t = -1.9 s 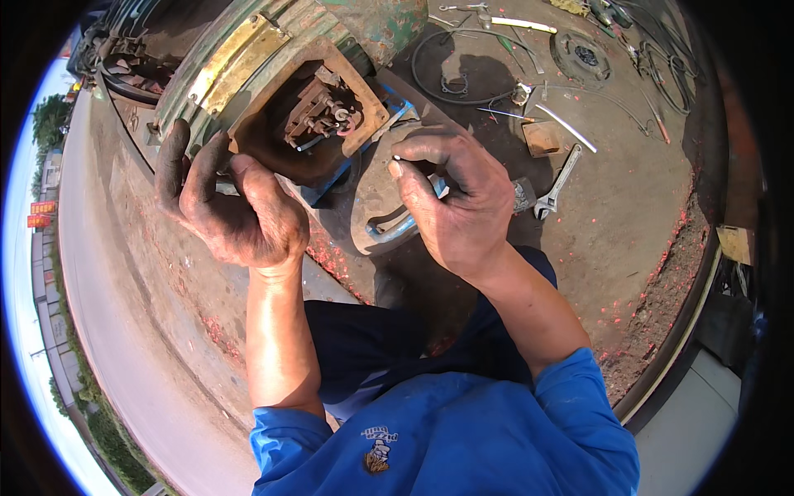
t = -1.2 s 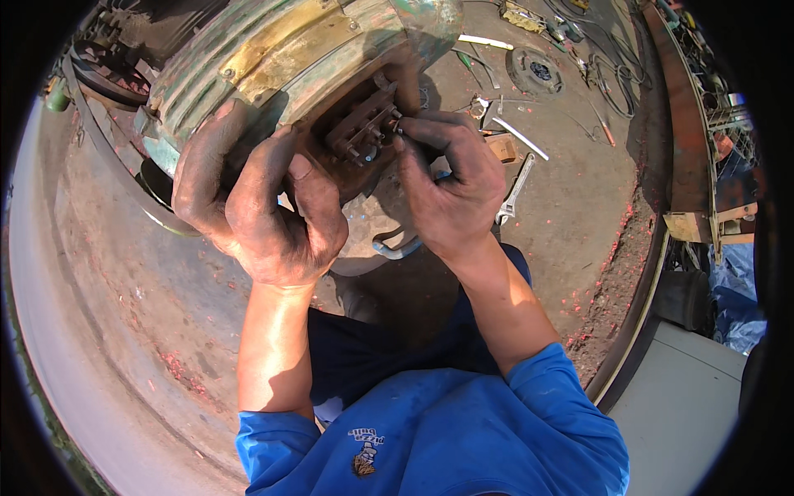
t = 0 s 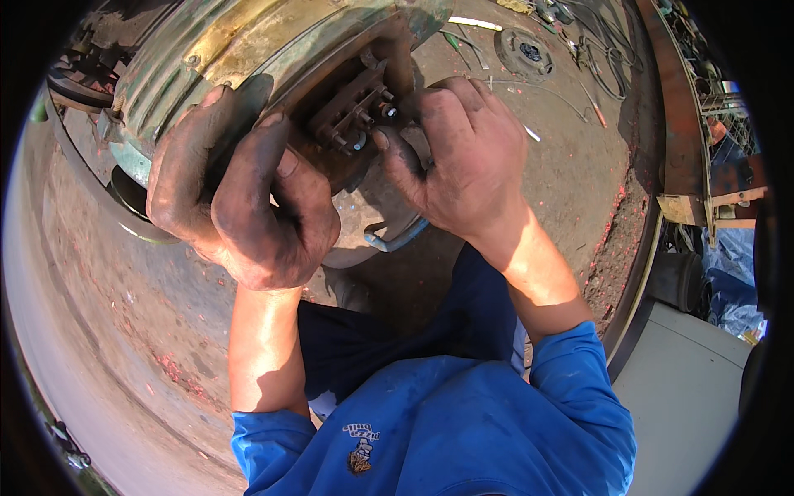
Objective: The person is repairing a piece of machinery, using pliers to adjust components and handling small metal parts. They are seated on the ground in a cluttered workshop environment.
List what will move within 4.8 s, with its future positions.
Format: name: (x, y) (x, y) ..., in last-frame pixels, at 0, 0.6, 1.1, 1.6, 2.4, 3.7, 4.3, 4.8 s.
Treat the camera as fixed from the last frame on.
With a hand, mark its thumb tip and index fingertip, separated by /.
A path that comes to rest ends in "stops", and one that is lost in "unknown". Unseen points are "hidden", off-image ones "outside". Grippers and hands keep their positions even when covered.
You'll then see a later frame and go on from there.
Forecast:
black-handled combination pliers: hidden hidden (486, 286) (491, 290) (523, 207) (481, 162) (471, 165) (477, 181)
small steel nut: (388, 112) (372, 93) (380, 100) (389, 108) stops
left hand: (280, 147)/(257, 111) (258, 148)/(229, 120) (308, 243)/(286, 207) (459, 238)/(454, 216) (524, 202)/(510, 152) (394, 139)/(434, 127) (474, 131)/(519, 165) (456, 125)/(515, 154)
right hand: (397, 126)/(418, 116) (363, 121)/(400, 117) (487, 291)/(498, 277) (491, 302)/(494, 296) (532, 277)/(534, 219) (530, 241)/(526, 196) (502, 293)/(553, 199) (552, 297)/(572, 223)

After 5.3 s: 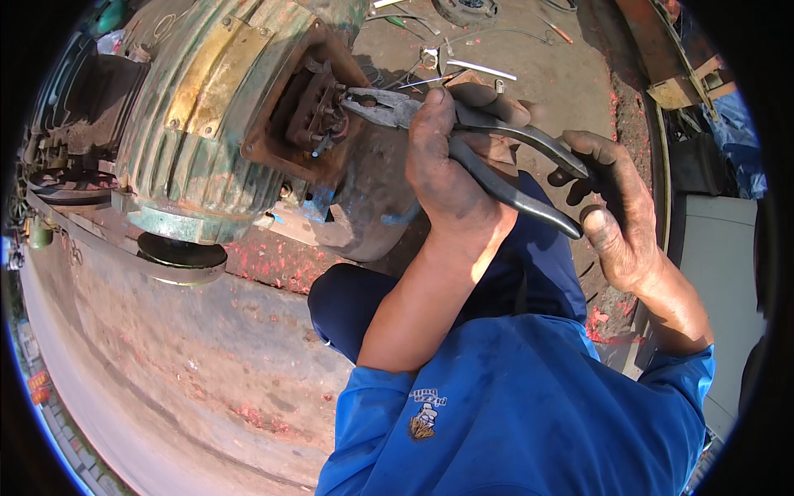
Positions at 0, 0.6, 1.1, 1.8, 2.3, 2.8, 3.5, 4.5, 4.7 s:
black-handled combination pliers: (449, 126) (464, 114) (468, 101) (453, 101) (452, 96) (456, 110) (448, 124) (458, 111) (459, 112)
left hand: (425, 93)/(481, 84) (422, 154)/(367, 122) (409, 144)/(337, 121) (413, 140)/(346, 112) (398, 141)/(352, 101) (420, 106)/(363, 80) (397, 107)/(353, 92) (401, 112)/(359, 90) (398, 112)/(359, 91)
right hand: (580, 217)/(564, 130) (603, 120)/(563, 168) (591, 93)/(567, 135) (593, 98)/(569, 140) (602, 98)/(590, 140) (595, 90)/(554, 145) (554, 197)/(534, 158) (560, 160)/(535, 111) (566, 162)/(531, 115)

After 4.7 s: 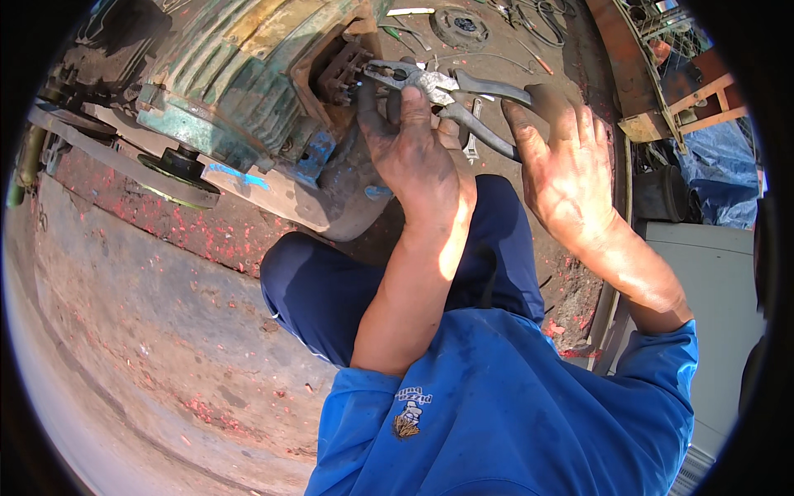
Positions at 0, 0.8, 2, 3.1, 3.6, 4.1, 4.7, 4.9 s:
right hand: (536, 148)/(511, 105) (528, 140)/(509, 95) (541, 152)/(506, 108) (534, 160)/(512, 117) (514, 163)/(489, 124) (528, 163)/(503, 119) (507, 156)/(491, 111) (512, 153)/(495, 112)

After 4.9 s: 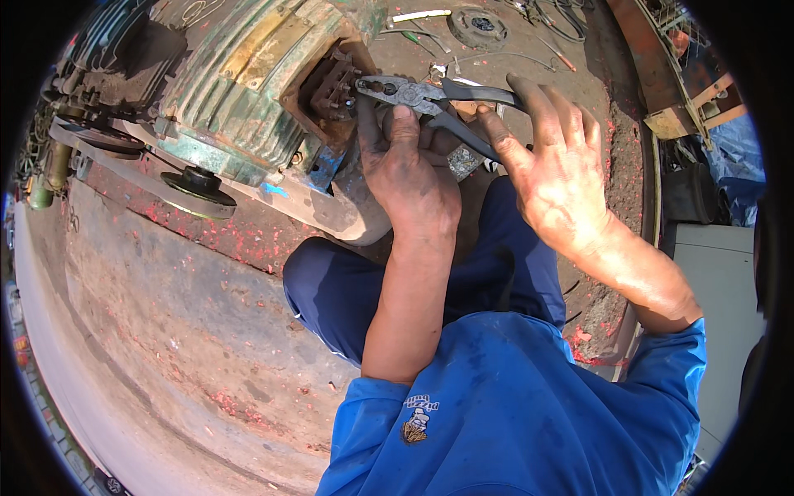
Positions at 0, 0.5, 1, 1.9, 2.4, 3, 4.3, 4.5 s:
left hand: (402, 107)/(375, 78) (372, 112)/(394, 86) (403, 107)/(370, 83) (399, 118)/(378, 84) (384, 119)/(375, 87) (401, 114)/(373, 85) (408, 120)/(384, 79) (411, 116)/(369, 88)
right hand: (514, 157)/(492, 116) (519, 171)/(474, 167) (518, 146)/(498, 104) (512, 153)/(492, 115) (518, 150)/(500, 108) (510, 139)/(496, 99) stops

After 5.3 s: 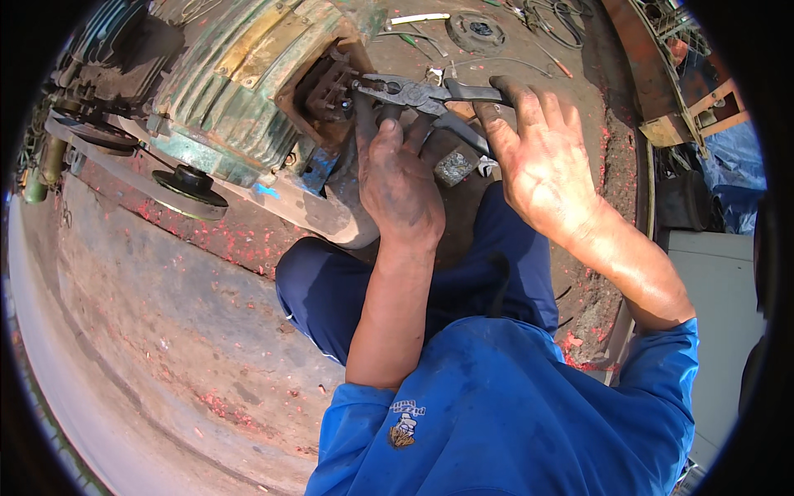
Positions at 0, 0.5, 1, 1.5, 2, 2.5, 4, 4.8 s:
right hand: (503, 144)/(489, 108) (507, 132)/(481, 96) (518, 174)/(487, 144) (506, 179)/(480, 168) (501, 156)/(487, 124) (508, 164)/(496, 131) (503, 154)/(497, 131) (510, 155)/(495, 122)

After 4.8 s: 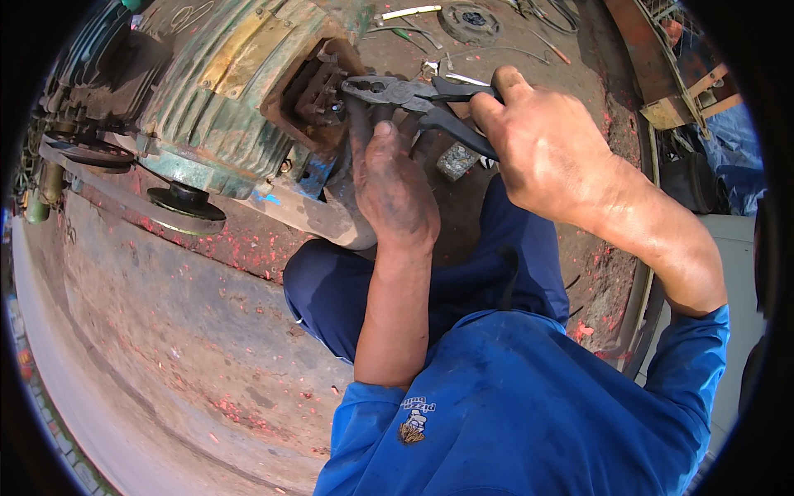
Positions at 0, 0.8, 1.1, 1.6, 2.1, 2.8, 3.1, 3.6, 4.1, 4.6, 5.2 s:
black-handled combination pliers: (434, 102) (497, 94) (554, 188) hidden hidden hidden (519, 235) stops
short blue wire: hidden (329, 112) (329, 112) (318, 119) (335, 139) (347, 140) (349, 137) (348, 144) (340, 132) (333, 120) (327, 134)
small metal washer: hidden hidden hidden hidden (534, 148) (344, 114) (352, 113) (347, 116) (341, 113) stops
left hand: (384, 123)/(367, 83) (396, 145)/(369, 111) (337, 130)/(312, 99) (308, 143)/(310, 111) (346, 180)/(342, 171) (357, 169)/(349, 156) (352, 173)/(346, 163) (320, 159)/(332, 117) (337, 130)/(341, 119) (350, 129)/(336, 125) (432, 213)/(411, 209)
right hand: (512, 149)/(494, 115) (532, 152)/(514, 112) (556, 209)/(553, 200) (523, 273)/(524, 272) (523, 152)/(522, 149) (347, 123)/(353, 101) (361, 118)/(360, 106) (360, 130)/(357, 115) (361, 122)/(354, 111) (360, 123)/(360, 112) (360, 112)/(357, 103)

